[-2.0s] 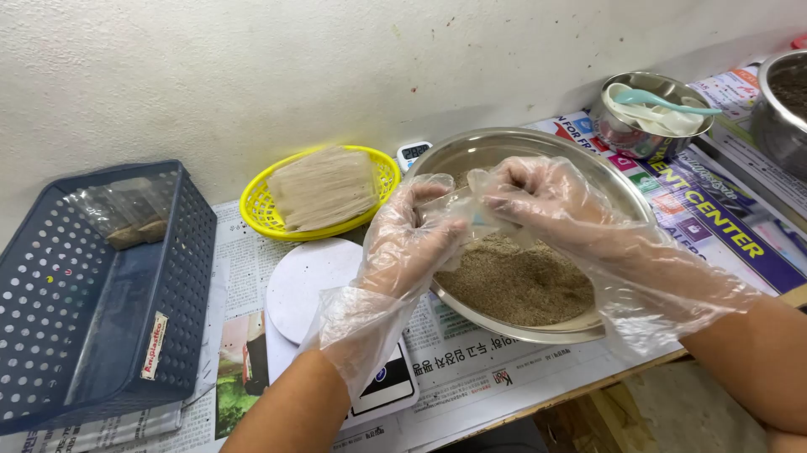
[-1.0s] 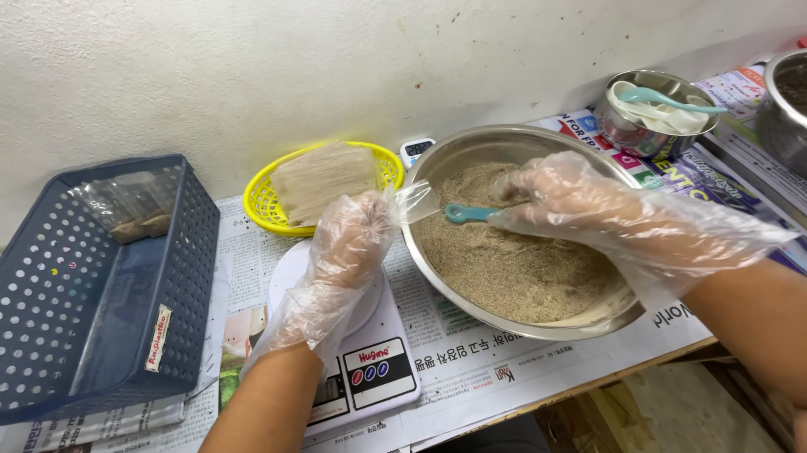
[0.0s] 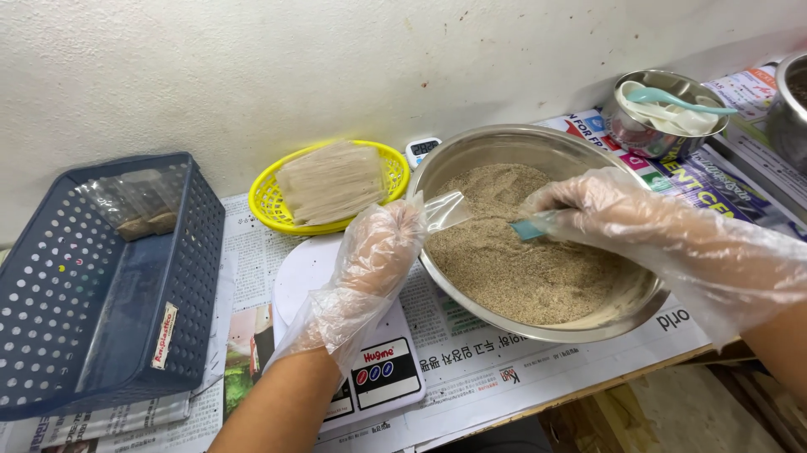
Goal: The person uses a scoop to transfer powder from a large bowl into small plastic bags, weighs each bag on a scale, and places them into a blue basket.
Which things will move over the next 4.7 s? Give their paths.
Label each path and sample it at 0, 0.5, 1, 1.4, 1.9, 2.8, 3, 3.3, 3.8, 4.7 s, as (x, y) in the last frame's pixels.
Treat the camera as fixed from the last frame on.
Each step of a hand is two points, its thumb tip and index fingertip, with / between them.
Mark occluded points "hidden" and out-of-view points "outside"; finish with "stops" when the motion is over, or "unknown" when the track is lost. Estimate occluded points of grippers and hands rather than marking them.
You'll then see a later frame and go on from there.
teal plastic measuring scoop: (535, 226) (546, 197) (539, 173) (525, 178) (516, 172) (515, 220) (524, 235) hidden hidden hidden
small clear plastic bag: (439, 213) (453, 211) (473, 192) (484, 192) (476, 211) (431, 205) (417, 208) (397, 213) (316, 259) (320, 270)
left hand: (420, 201)/(409, 240) (432, 190)/(433, 238) (457, 175)/(447, 211) (476, 176)/(475, 206) (474, 237)/(481, 197) (469, 266)/(465, 231) (444, 266)/(432, 227) (428, 247)/(432, 238) (330, 269)/(321, 241) (269, 265)/(278, 249)
right hand: (539, 229)/(528, 226) (567, 198)/(553, 199) (569, 175)/(553, 171) (549, 181)/(529, 174) (548, 165)/(570, 157) (512, 229)/(510, 210) (489, 206)/(505, 197) (425, 217)/(413, 197) (327, 222)/(329, 215) (367, 237)/(367, 211)

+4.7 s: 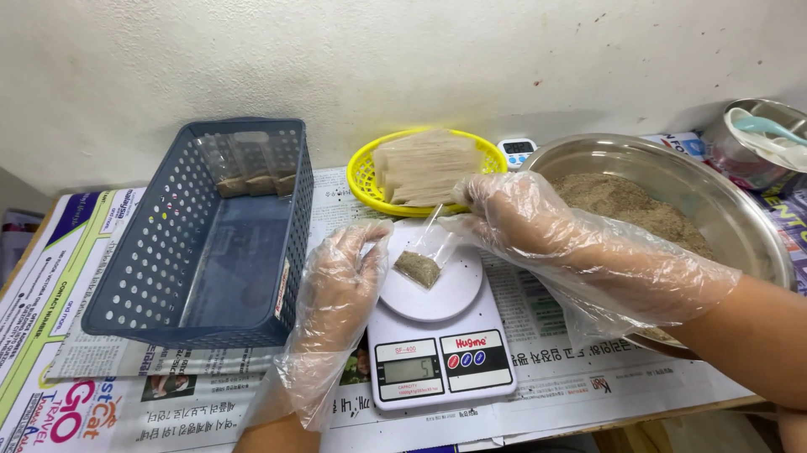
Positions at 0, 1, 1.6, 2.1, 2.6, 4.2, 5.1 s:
small clear plastic bag: (426, 252) (426, 259) (429, 267) (429, 267) (431, 269) (231, 169) (229, 173)
left hand: (381, 239)/(389, 226) (383, 248)/(387, 226) (377, 238)/(378, 219) (379, 239)/(378, 221) (416, 244)/(406, 214) (362, 232)/(358, 230) (369, 227)/(360, 223)
right hand: (466, 227)/(466, 202) (448, 231)/(453, 209) (485, 209)/(490, 193) (482, 208)/(492, 211) (455, 236)/(471, 235) (228, 169)/(234, 155) (261, 129)/(267, 130)

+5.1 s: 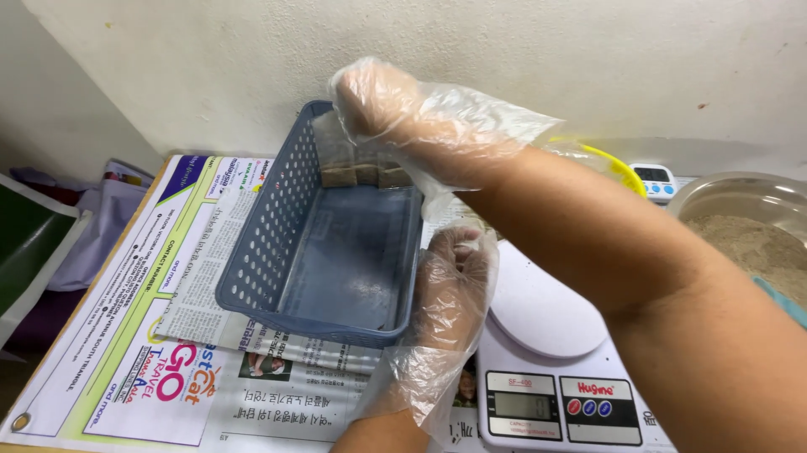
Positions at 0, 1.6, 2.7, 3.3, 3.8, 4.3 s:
small clear plastic bag: hidden (609, 192) outside (793, 257) outside (785, 286)
left hand: (490, 242)/(481, 236) (604, 187)/(601, 202) outside outside/(770, 261) outside (751, 274)/(743, 275)
right hand: (374, 119)/(376, 120) outside outside outside outside outside

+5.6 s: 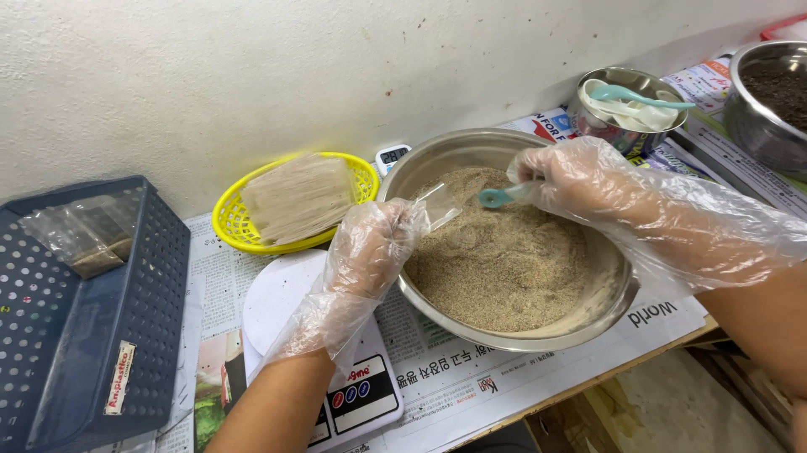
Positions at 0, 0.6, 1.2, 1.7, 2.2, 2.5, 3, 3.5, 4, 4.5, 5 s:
teal plastic measuring scoop: (512, 195) (502, 207) (501, 207) (509, 185) (496, 186) (476, 179) (459, 186) (489, 174) (505, 223) stops
small clear plastic bag: (431, 209) (427, 206) (437, 202) (444, 204) (449, 201) (451, 209) (439, 220) (432, 226) (439, 226) (364, 235) (296, 288)
left hand: (423, 222)/(412, 230) (403, 204)/(401, 234) (413, 198)/(403, 226) (416, 202)/(410, 227) (423, 203)/(419, 223) (443, 195)/(441, 201) (440, 209)/(463, 208) (436, 195)/(445, 208) (442, 195)/(459, 188) (400, 265)/(395, 211) (305, 293)/(289, 251)
right hand: (509, 218)/(508, 219) (523, 207)/(512, 211) (525, 204)/(511, 202) (534, 181)/(522, 189) (517, 180)/(506, 177) (516, 175)/(518, 179) (487, 180)/(468, 163) (493, 162)/(504, 172) (464, 177)/(478, 202) (356, 203)/(359, 215) (286, 260)/(281, 246)

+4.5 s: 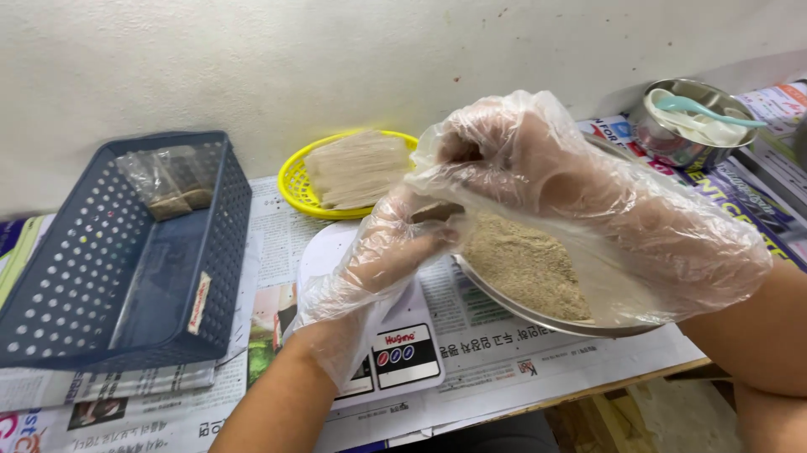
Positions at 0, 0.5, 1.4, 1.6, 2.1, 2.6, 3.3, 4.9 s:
small clear plastic bag: (439, 204) (365, 249) (360, 271) (360, 271) (364, 273) (375, 255) (309, 244) (180, 187)
left hand: (468, 237)/(466, 188) (374, 253)/(359, 215) (302, 236)/(295, 216) (301, 239)/(297, 223) (352, 300)/(339, 265) (365, 283)/(349, 262) (313, 250)/(303, 221) (288, 243)/(262, 224)
right hand: (445, 170)/(444, 182) (362, 220)/(359, 206) (404, 229)/(403, 216) (413, 228)/(416, 216) (392, 227)/(411, 209) (394, 222)/(397, 206) (300, 208)/(288, 208) (120, 145)/(157, 98)

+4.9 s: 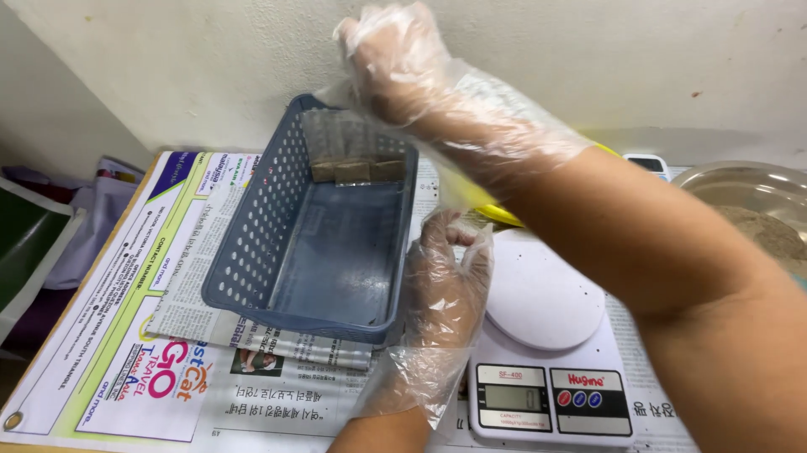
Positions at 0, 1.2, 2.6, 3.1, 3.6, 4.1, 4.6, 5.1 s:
small clear plastic bag: hidden hidden outside outside (773, 308) (782, 293) (799, 267) outside
left hand: (483, 238)/(462, 212) (520, 206)/(545, 177) outside outside (777, 295)/(788, 234) (784, 268)/(786, 264) outside outside/(772, 229)
right hand: (318, 98)/(360, 56) (776, 359)/outside outside outside (799, 277)/(799, 293) outside outside outside

